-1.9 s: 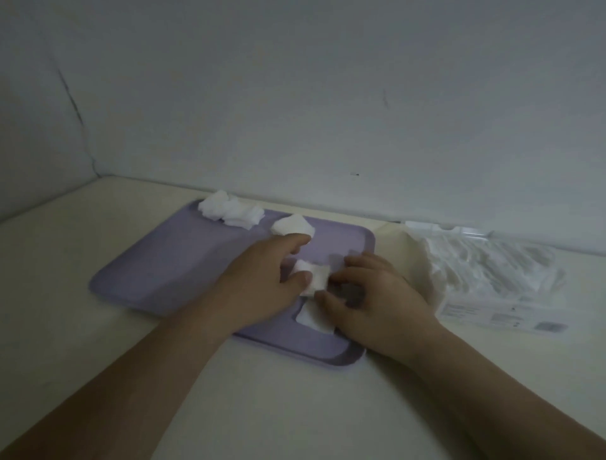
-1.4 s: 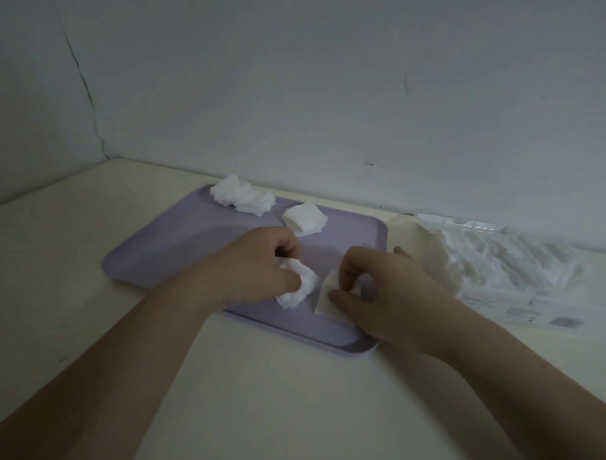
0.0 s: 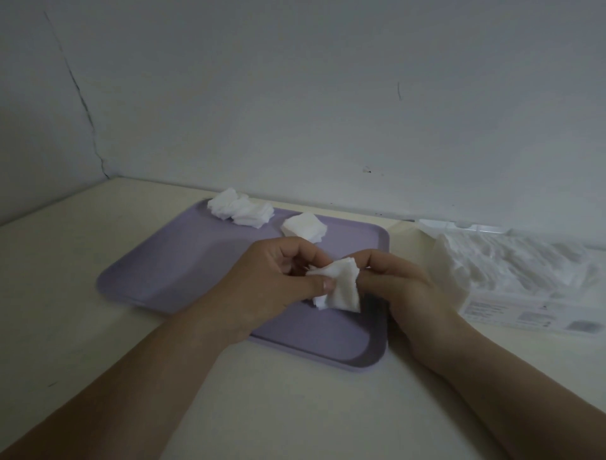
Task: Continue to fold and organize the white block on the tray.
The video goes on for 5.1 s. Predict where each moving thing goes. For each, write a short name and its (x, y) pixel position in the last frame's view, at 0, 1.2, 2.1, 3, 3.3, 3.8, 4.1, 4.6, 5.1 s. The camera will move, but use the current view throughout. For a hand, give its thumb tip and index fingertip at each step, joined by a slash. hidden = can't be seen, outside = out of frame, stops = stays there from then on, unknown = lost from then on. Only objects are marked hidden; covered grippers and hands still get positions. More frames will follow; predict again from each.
small stack of white cotton pads: (337, 285) (334, 275) (368, 258) (339, 275) (336, 276) (339, 269) (340, 271) (359, 259) (361, 256)
square stack of white cotton pads: (304, 228) (304, 228) (298, 250) (332, 283) hidden hidden hidden hidden hidden
large pile of white cotton pads: (241, 209) (241, 209) (241, 209) (241, 209) (241, 209) (241, 209) (241, 209) (263, 210) (285, 241)
left hand: (329, 288)/(329, 270) (328, 269)/(333, 271) (311, 260)/(301, 243) (331, 289)/(323, 265) (330, 296)/(320, 245) (337, 293)/(343, 265) (334, 282)/(337, 266) (277, 234)/(268, 195) (304, 261)/(297, 246)
right hand: (353, 284)/(340, 276) (353, 282)/(337, 234) (369, 265)/(378, 263) (355, 285)/(342, 266) (341, 299)/(337, 271) (354, 296)/(349, 226) (345, 299)/(352, 224) (358, 270)/(367, 251) (360, 268)/(368, 249)

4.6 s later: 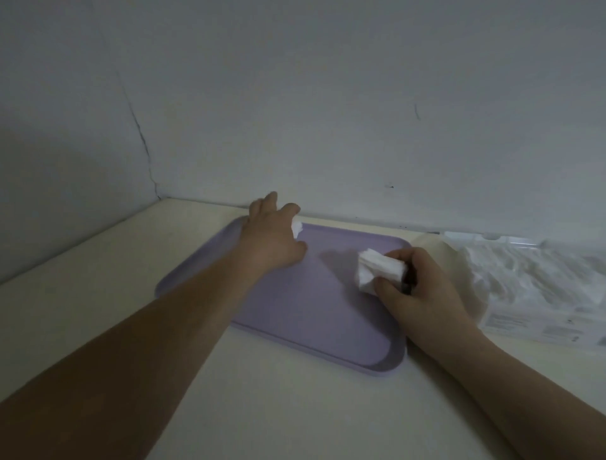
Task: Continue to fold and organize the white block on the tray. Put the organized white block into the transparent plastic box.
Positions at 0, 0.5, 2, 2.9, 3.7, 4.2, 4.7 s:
large pile of white cotton pads: (292, 226) (312, 254) (341, 267) (341, 267) (328, 266) (325, 269) (333, 265)
left hand: (304, 248)/(296, 212) (328, 273)/(323, 259) (549, 290)/(563, 276) (525, 307)/(555, 296) (317, 274)/(322, 248) (294, 280)/(305, 234) (329, 268)/(330, 251)
right hand: (379, 282)/(386, 264) (380, 280)/(387, 262) outside (593, 270)/(592, 307) (320, 290)/(337, 270) (348, 261)/(359, 275) (350, 250)/(335, 260)

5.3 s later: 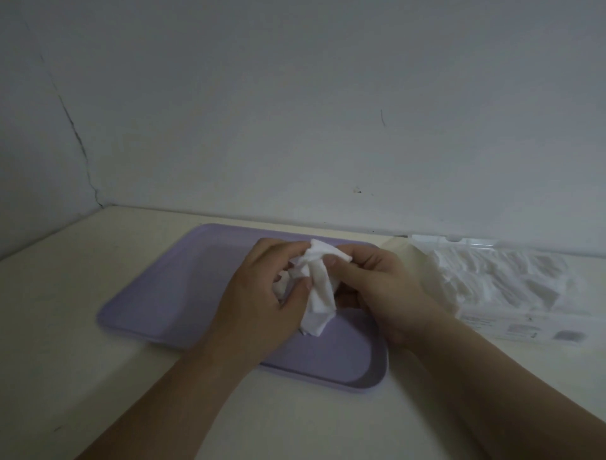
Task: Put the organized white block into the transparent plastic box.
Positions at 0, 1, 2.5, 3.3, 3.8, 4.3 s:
large pile of white cotton pads: (315, 280) (317, 274) (323, 263) (309, 278) (308, 277) (317, 285)
left hand: (303, 279)/(307, 242) (300, 274)/(299, 269) (313, 292)/(300, 276) (300, 286)/(303, 277) (302, 274)/(297, 275) (298, 278)/(306, 272)
right hand: (328, 261)/(317, 264) (322, 270)/(322, 260) (325, 266)/(321, 259) (321, 273)/(312, 264) (310, 279)/(307, 267) (322, 284)/(314, 256)

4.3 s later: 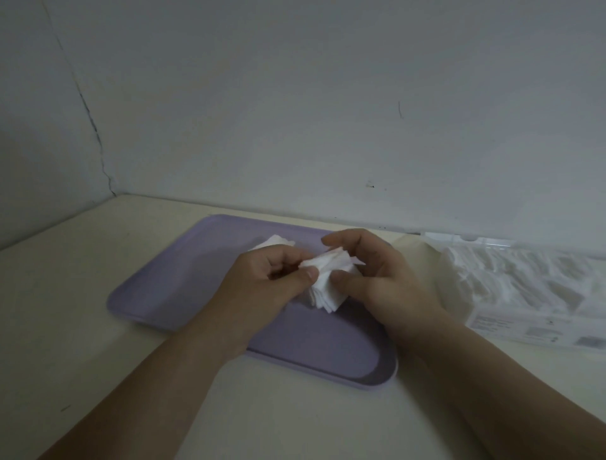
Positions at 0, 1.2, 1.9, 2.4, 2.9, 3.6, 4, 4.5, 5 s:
large pile of white cotton pads: (327, 278) (318, 273) (320, 277) (335, 262) (338, 259) (316, 275) (314, 275) (318, 276) (320, 274)
left hand: (308, 270)/(316, 265) (296, 265)/(308, 260) (306, 281)/(320, 263) (277, 258)/(269, 273) (280, 267)/(286, 233) (298, 285)/(299, 258) (307, 282)/(297, 247) (314, 289)/(303, 272) (315, 291)/(320, 272)
right hand: (333, 278)/(325, 248) (327, 265)/(334, 245) (322, 281)/(310, 257) (336, 264)/(333, 256) (340, 259)/(337, 249) (332, 270)/(319, 259) (322, 288)/(314, 264) (330, 288)/(318, 242) (328, 304)/(325, 228)

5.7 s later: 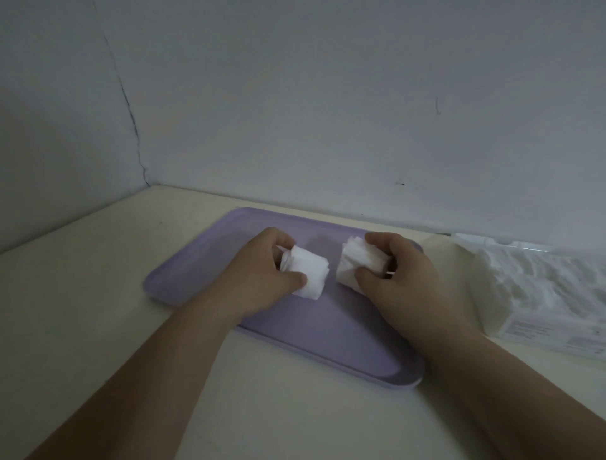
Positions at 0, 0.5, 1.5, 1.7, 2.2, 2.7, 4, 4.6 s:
large pile of white cotton pads: (360, 263) (342, 277) (343, 271) (344, 282) (339, 267) (348, 249) outside hidden
left hand: (303, 278)/(295, 251) (328, 291)/(329, 269) (341, 272)/(333, 261) (336, 245)/(331, 271) (337, 290)/(330, 263) (337, 253)/(347, 247) outside (597, 323)/outside
right hand: (361, 270)/(366, 235) (354, 279)/(355, 249) (343, 295)/(346, 233) (343, 267)/(347, 234) (330, 297)/(342, 232) (343, 244)/(336, 248) outside outside

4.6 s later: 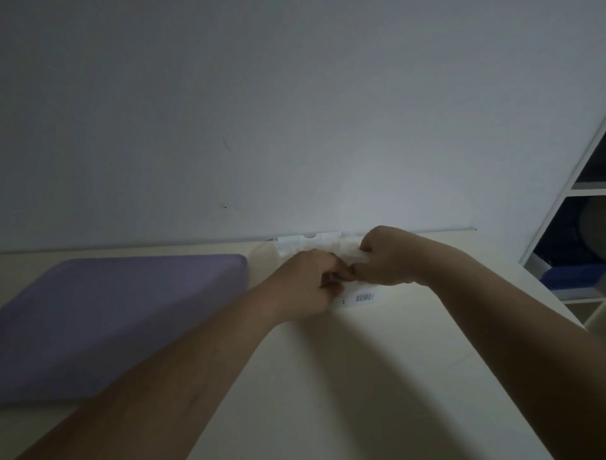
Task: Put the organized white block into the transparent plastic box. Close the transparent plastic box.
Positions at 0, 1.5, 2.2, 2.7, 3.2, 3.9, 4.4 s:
transparent plastic box with lid: (333, 272) (331, 286) (337, 287) (336, 283) (336, 284) (324, 282) (296, 267)
left hand: (334, 286)/(352, 278) (282, 253)/(280, 232) (288, 269)/(275, 279) (352, 314)/(340, 274) (321, 306)/(320, 278) (286, 309)/(288, 289) (252, 338)/(231, 311)
right hand: (352, 270)/(375, 274) (365, 247)/(352, 240) (355, 264)/(353, 255) (357, 272)/(347, 259) (368, 271)/(378, 253) (375, 274)/(374, 271) (326, 260)/(343, 237)

